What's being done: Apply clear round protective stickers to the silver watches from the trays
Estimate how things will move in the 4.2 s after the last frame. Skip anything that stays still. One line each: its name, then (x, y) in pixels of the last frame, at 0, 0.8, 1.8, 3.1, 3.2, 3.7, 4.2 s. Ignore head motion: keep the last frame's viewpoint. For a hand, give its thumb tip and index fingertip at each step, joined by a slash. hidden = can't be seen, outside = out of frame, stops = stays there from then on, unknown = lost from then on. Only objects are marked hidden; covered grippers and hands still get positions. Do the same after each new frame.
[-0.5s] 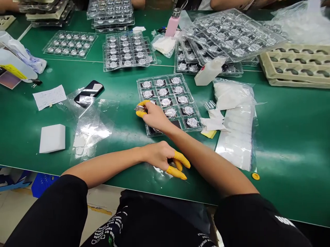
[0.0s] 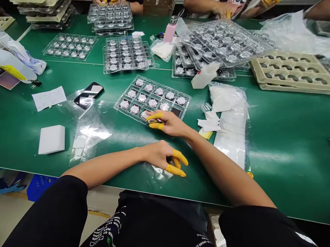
silver watch: (154, 121) (184, 145) (178, 141) (176, 138) stops
small white wiping cloth: (208, 126) (208, 126) (208, 126) (209, 123) (219, 117) (200, 125) (187, 138)
clear sticker backing sheet: (164, 173) (164, 173) (164, 173) (181, 154) (182, 152) (182, 153) (181, 157)
left hand: (183, 178)/(186, 168) (183, 158)/(184, 133) (179, 152)/(180, 138) (179, 149)/(178, 133) (179, 148)/(178, 133) (179, 148)/(178, 133) (179, 151)/(178, 134)
right hand: (153, 127)/(147, 124) (186, 144)/(183, 124) (176, 103)/(184, 99) (215, 126)/(216, 126) (220, 119)/(218, 119) (205, 132)/(207, 131) (183, 139)/(180, 138)

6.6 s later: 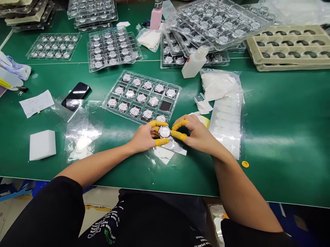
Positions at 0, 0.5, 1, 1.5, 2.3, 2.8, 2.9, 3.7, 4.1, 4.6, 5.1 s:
silver watch: (164, 132) (166, 134) (163, 130) (162, 130) (163, 130) (163, 130) (163, 130) (163, 131) (172, 103) (165, 106) (165, 106)
silver watch: (161, 119) (161, 119) (161, 119) (161, 119) (161, 119) (161, 119) (161, 119) (161, 119) (161, 119) (160, 120) (181, 117)
clear sticker backing sheet: (173, 146) (171, 143) (172, 133) hidden hidden (169, 139) (167, 145) (164, 149) (171, 136) (171, 147) (172, 135)
left hand: (170, 144)/(167, 126) (170, 145)/(169, 129) (170, 141)/(165, 123) (168, 141)/(166, 123) (168, 140)/(167, 124) (167, 140)/(166, 124) (167, 140)/(166, 125) (167, 141)/(166, 125) (170, 142)/(169, 130) (173, 148)/(172, 139) (170, 140)/(169, 129)
right hand: (172, 133)/(173, 132) (176, 128)/(179, 132) (178, 122)/(178, 123) (167, 129)/(169, 130) (167, 130)/(168, 130) (191, 110)/(180, 118) (180, 116)/(171, 128) (169, 127)/(169, 136) (174, 104)/(177, 102) (161, 123)/(166, 121) (173, 118)/(176, 112)

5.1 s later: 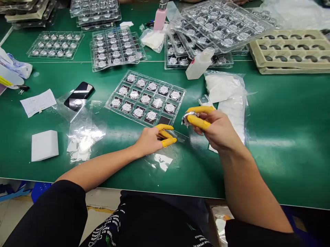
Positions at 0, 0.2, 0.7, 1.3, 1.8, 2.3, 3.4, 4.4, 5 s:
silver watch: (189, 119) (172, 132) (173, 135) (169, 130) (168, 132) (169, 133) (172, 134) (170, 132) (169, 131)
small white wiping cloth: (199, 117) (199, 117) (199, 117) (198, 125) (175, 130) (178, 130) (200, 122) stops
clear sticker backing sheet: (177, 137) (174, 146) (175, 148) (178, 136) hidden hidden (178, 138) stops
left hand: (176, 142)/(174, 131) (177, 147)/(173, 127) (174, 148)/(174, 130) (173, 142)/(169, 125) stops
right hand: (181, 120)/(182, 114) (170, 140)/(174, 127) (170, 138)/(172, 128) (183, 125)/(184, 124) (170, 132)/(170, 133) (172, 131)/(171, 132) (180, 133)/(182, 131) (180, 133)/(180, 134) (177, 129)/(178, 128)

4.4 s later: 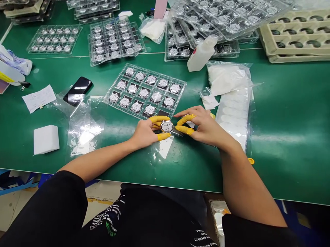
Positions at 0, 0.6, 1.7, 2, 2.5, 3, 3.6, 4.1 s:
clear sticker backing sheet: (175, 133) (174, 133) (174, 136) (174, 136) (174, 136) (175, 134) (176, 134) (172, 140)
right hand: (178, 128)/(178, 128) (173, 123)/(175, 122) (167, 125)/(168, 124) (168, 125)/(169, 125) (168, 125)/(169, 124) (185, 111)/(181, 112) (197, 108)/(203, 106) (166, 127)/(166, 126)

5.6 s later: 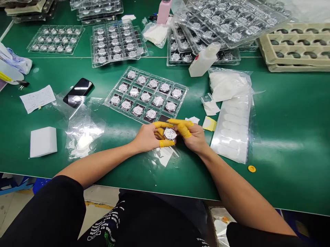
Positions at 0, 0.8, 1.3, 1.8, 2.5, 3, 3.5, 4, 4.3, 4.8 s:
silver watch: (170, 134) (168, 134) (170, 134) (168, 134) (190, 117) (163, 121) stops
silver watch: (151, 114) (151, 114) (151, 114) (151, 114) (151, 114) (151, 114) (151, 114) (176, 113) (168, 132) (166, 129)
clear sticker backing sheet: (171, 150) (170, 150) (171, 150) (170, 149) (176, 141) (181, 155) (177, 146) (173, 138) stops
left hand: (173, 146)/(172, 128) (171, 145)/(171, 129) (172, 144)/(172, 128) (173, 145)/(172, 130) (176, 147)/(176, 131) (179, 158)/(179, 150) (178, 157)/(177, 151) (174, 140)/(172, 127) (174, 144)/(171, 124) (172, 140)/(168, 123)
right hand: (178, 126)/(172, 134) (171, 133)/(175, 115) (171, 127)/(172, 117) (168, 133)/(174, 116) (184, 116)/(187, 110) (160, 118)/(165, 113) (155, 119)/(157, 116) (171, 114)/(177, 107) (168, 133)/(172, 119) (192, 124)/(193, 121)

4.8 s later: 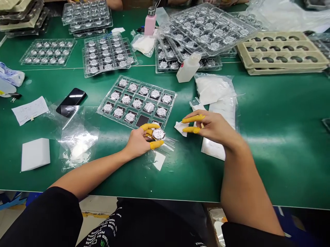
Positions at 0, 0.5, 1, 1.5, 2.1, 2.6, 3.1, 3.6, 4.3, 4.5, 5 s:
silver watch: (158, 134) (158, 134) (158, 134) (158, 134) (158, 135) (159, 133) (165, 145) (160, 136) (159, 134) stops
small white wiping cloth: (182, 128) (165, 133) (165, 132) (166, 132) (167, 134) (175, 123) (179, 123) (184, 124) stops
clear sticker backing sheet: (167, 143) (164, 148) (164, 150) (164, 148) (163, 151) (167, 142) (174, 147) (169, 145) (164, 150) (163, 147) hidden
left hand: (164, 145)/(159, 128) (162, 146)/(160, 128) (163, 146)/(160, 128) (163, 146)/(160, 129) (164, 148)/(161, 129) (163, 144)/(160, 128) (165, 151)/(168, 140) (165, 147)/(163, 129) (163, 145)/(162, 125) stops
right hand: (182, 128)/(184, 125) (161, 135)/(158, 135) (163, 135)/(160, 134) (164, 133)/(161, 133) (162, 135)/(159, 135) (170, 125)/(169, 123) (171, 137)/(169, 137) (180, 122)/(180, 123) (162, 133)/(164, 133) stops

